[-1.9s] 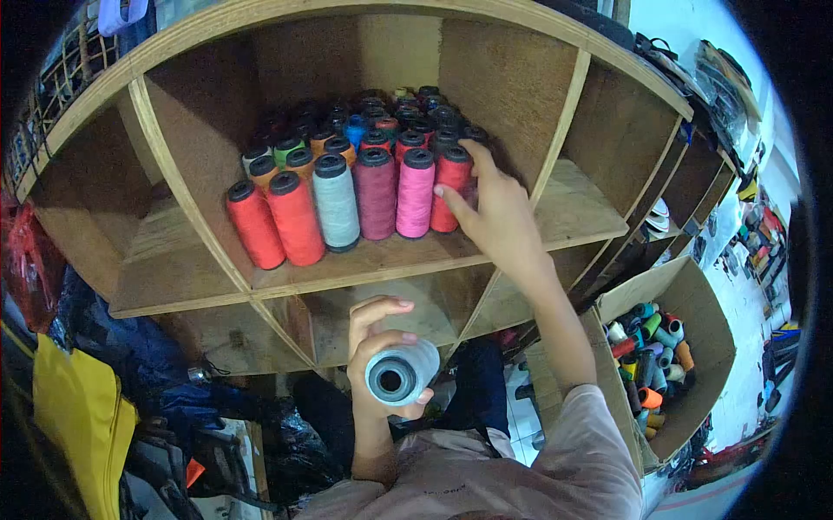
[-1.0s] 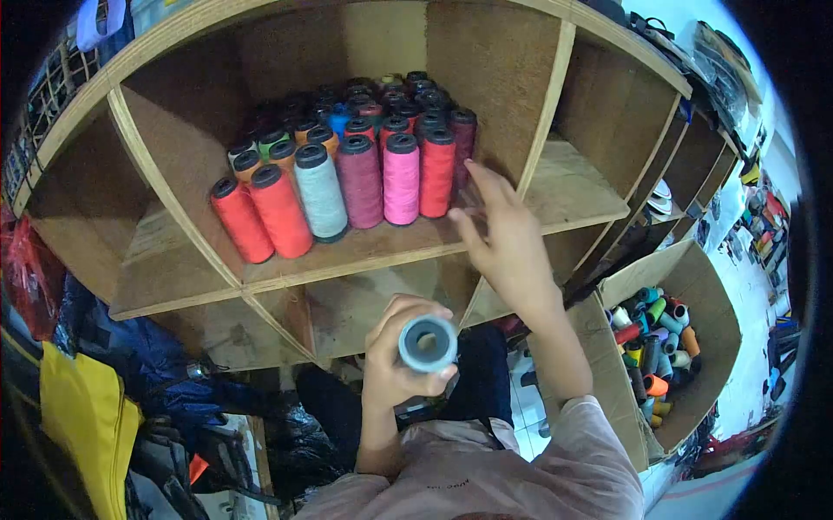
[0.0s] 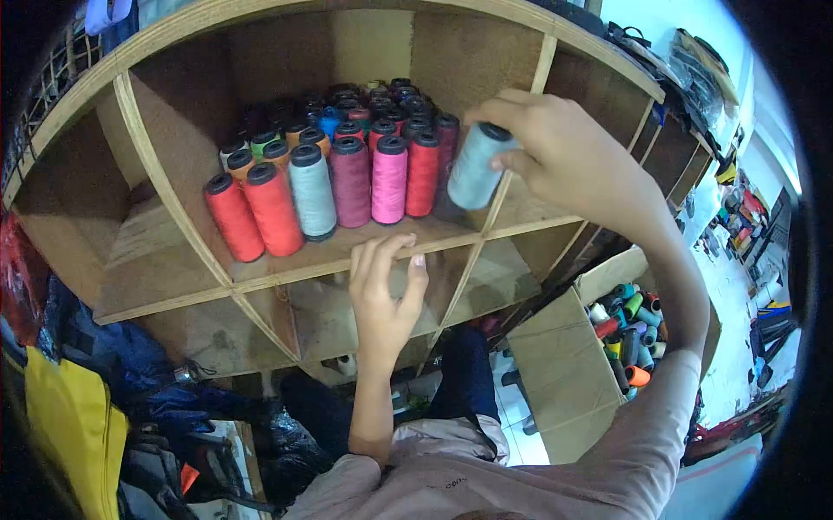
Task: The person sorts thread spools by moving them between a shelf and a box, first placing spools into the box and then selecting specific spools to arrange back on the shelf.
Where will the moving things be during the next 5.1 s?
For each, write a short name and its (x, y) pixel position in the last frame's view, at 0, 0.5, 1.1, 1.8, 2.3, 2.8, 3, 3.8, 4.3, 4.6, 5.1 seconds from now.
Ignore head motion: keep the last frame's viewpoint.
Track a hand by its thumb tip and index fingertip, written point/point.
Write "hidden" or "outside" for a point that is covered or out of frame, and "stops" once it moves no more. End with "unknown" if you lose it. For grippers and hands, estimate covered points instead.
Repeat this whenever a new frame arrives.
light blue-grey thread spool: (478, 166) (457, 146) (451, 172) stops
shiny dark grey thread spool: hidden hidden hidden hidden hidden hidden hidden (650, 334) (633, 338) (666, 304) (662, 316)
left hand: (413, 258)/(409, 239) (419, 267)/(415, 252) (422, 272)/(420, 259) (432, 277)/(431, 265) (438, 275)/(437, 264) (454, 290)/(453, 279) (501, 304)/(500, 294) (632, 320)/(628, 315) (595, 326)/(593, 324) stops
right hand: (496, 159)/(480, 121) (474, 133)/(465, 114) (462, 156)/(456, 139) (486, 240)/(474, 221) (465, 245)/(459, 229) (474, 259)/(467, 236) (523, 287)/(520, 268) (671, 318)/(672, 313) (623, 354)/(634, 337) (654, 316)/(669, 298) (658, 331)/(668, 309)

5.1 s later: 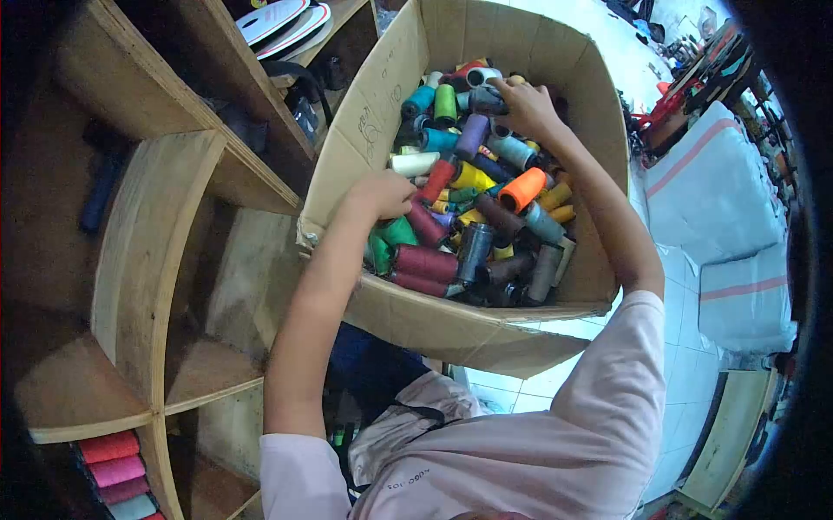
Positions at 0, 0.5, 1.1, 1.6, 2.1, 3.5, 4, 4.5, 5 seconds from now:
shiny dark grey thread spool: (488, 100) (479, 154) (478, 162) (478, 162) (478, 162) (478, 162) hidden hidden hidden
dark brown thread spool: (500, 216) (500, 216) (500, 216) (494, 195) (430, 155) (310, 53) (231, 438) outside outside
red thread spool: (436, 181) (436, 181) (436, 181) (436, 181) (436, 181) (445, 106) (418, 67) outside outside
left hand: (405, 206)/(401, 203) (412, 200)/(406, 196) (407, 202)/(405, 198) (388, 184)/(387, 180) (426, 185)/(410, 167) (344, 80)/(286, 43) (277, 446)/(195, 403) outside outside
right hand: (502, 118)/(491, 81) (474, 151)/(468, 134) (490, 222)/(475, 205) (473, 201)/(451, 178) (421, 155)/(413, 126) (451, 132)/(429, 84) (410, 117)/(363, 36) outside/(139, 499) outside

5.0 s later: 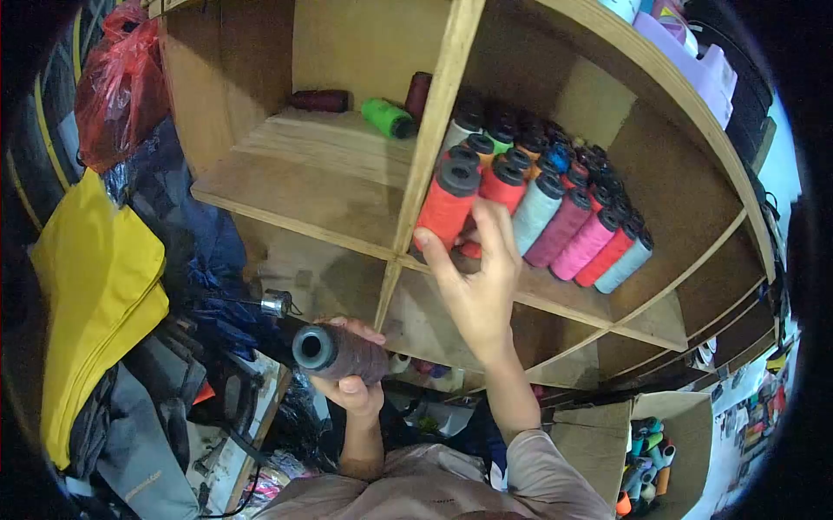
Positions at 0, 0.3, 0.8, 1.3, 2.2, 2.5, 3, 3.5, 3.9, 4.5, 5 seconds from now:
dark brown thread spool: (341, 355) (333, 344) (354, 342) (413, 341) (390, 351) (391, 353) (594, 318) (620, 282) (615, 279) (611, 285) (611, 285)
red thread spool: (446, 208) (440, 217) (584, 276) (630, 287) (635, 282) (634, 285) (630, 291) stops
left hand: (344, 384)/(329, 313) (335, 373)/(322, 310) (344, 369)/(340, 304) (402, 367)/(383, 301) (362, 371)/(376, 307) (369, 372)/(376, 308) (593, 337)/(581, 293) (622, 300)/(611, 263) (596, 315)/(589, 291) (586, 351)/(591, 324) (610, 398)/(620, 375)
right hand: (423, 237)/(459, 194) (417, 249)/(465, 209) (545, 288)/(580, 273) (607, 298)/(638, 290) (619, 293)/(644, 292) (606, 301)/(609, 320) (615, 344)/(612, 353) (606, 366)/(608, 371) (594, 368)/(598, 374) (604, 442)/(610, 444) (655, 519)/outside

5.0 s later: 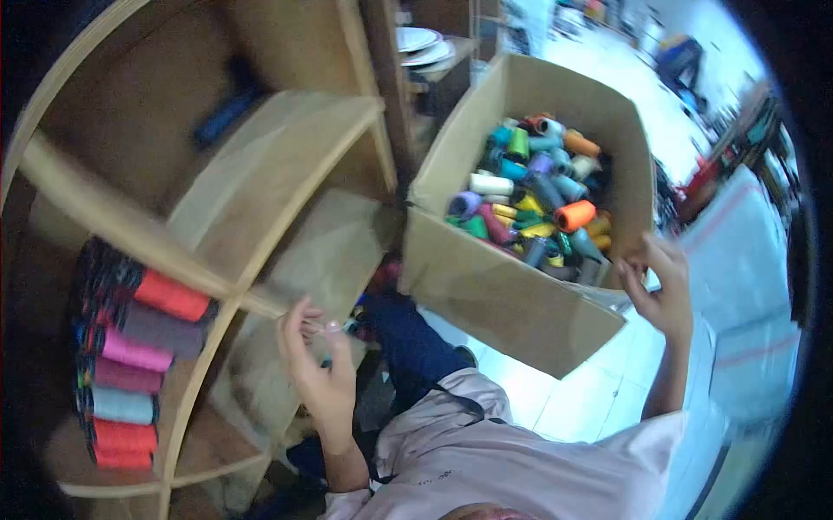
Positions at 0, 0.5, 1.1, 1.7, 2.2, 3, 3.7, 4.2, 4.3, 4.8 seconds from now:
shiny dark grey thread spool: (545, 192) (545, 192) (535, 182) (535, 137) stops
dark brown thread spool: hidden (557, 278) (557, 278) (557, 278) (557, 278) (557, 278) (566, 273) (563, 189) (551, 185) (553, 212)
maroon thread spool: (495, 225) (495, 225) (505, 229) (517, 165) (512, 203) (499, 204) stops
bright orange thread spool: (575, 216) (575, 216) (575, 216) (575, 216) (579, 217) (562, 206) (549, 207) stops
black thread spool: hidden hidden (551, 296) (551, 296) (551, 296) (550, 293) (549, 290) (558, 212) (544, 206) (546, 233)
left hand: (333, 322)/(307, 296) (531, 164)/(529, 157) (489, 239)/(498, 221) (505, 182)/(508, 162) (503, 206)/(511, 197) (552, 294)/(564, 286) (541, 298)/(561, 284) (549, 223)/(565, 196) (534, 218)/(552, 191) (534, 240)/(548, 223)
right hand: (620, 268)/(631, 263) (576, 174)/(583, 171) (543, 205)/(553, 188) (569, 155)/(568, 147) (569, 221)/(555, 207) (545, 176)/(538, 169) (540, 204)/(530, 198) (551, 148)/(550, 142) (551, 147)/(549, 142) (555, 153)/(559, 153)

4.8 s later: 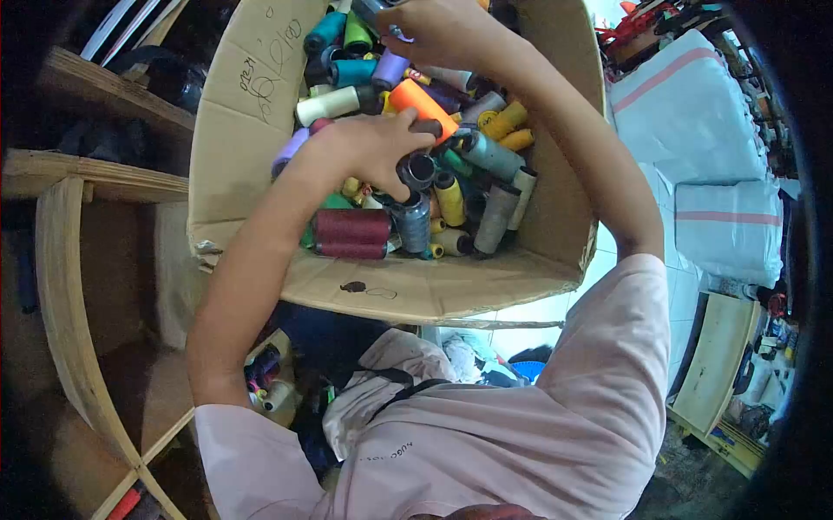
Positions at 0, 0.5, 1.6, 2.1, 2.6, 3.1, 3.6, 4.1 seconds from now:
dark brown thread spool: (422, 130) (433, 146) (519, 166) (525, 176) (526, 165) (211, 114) (189, 474) outside
cream white thread spool: (329, 105) (329, 105) (329, 105) (329, 105) (329, 105) (315, 80) (179, 368) (194, 477)
light grey thread spool: (448, 77) (448, 77) (448, 77) (448, 77) (448, 77) (290, 162) (244, 412) (233, 494)
left hand: (397, 192)/(419, 150) (411, 183)/(435, 143) (506, 191)/(515, 158) (519, 202)/(529, 173) (514, 193)/(519, 159) (210, 172)/(162, 76) (207, 506)/(141, 502) outside
right hand: (396, 40)/(407, 36) (397, 40)/(404, 34) (382, 46)/(378, 35) (381, 63)/(369, 50) (386, 41)/(380, 27) outside (183, 502)/(138, 479) outside

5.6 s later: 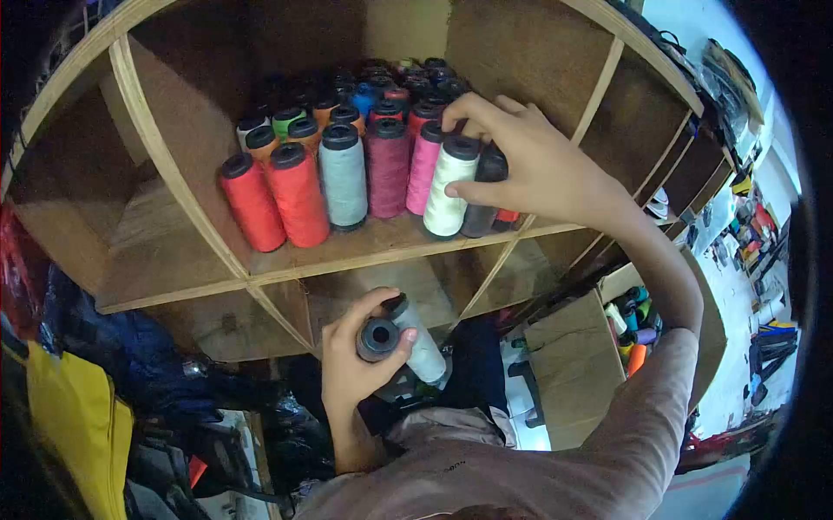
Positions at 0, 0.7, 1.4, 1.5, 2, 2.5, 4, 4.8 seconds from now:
dark brown thread spool: (377, 339) (381, 345) (335, 326) (342, 320) (322, 365) (324, 360) (374, 215) (367, 215)
light grey thread spool: (418, 342) (420, 346) (392, 281) (396, 273) (428, 196) (413, 203) (413, 231) (413, 231)
left hand: (414, 332)/(392, 291) (417, 339)/(397, 299) (346, 290)/(305, 277) (343, 284)/(310, 272) (316, 344)/(286, 320) (333, 339)/(300, 318) (353, 287)/(255, 241) outside
right hand: (462, 187)/(455, 125) (466, 196)/(457, 141) (474, 326)/(449, 265) (473, 330)/(448, 263) (449, 218)/(437, 154) (421, 211)/(420, 161) (376, 218)/(368, 159) (370, 197)/(371, 154)

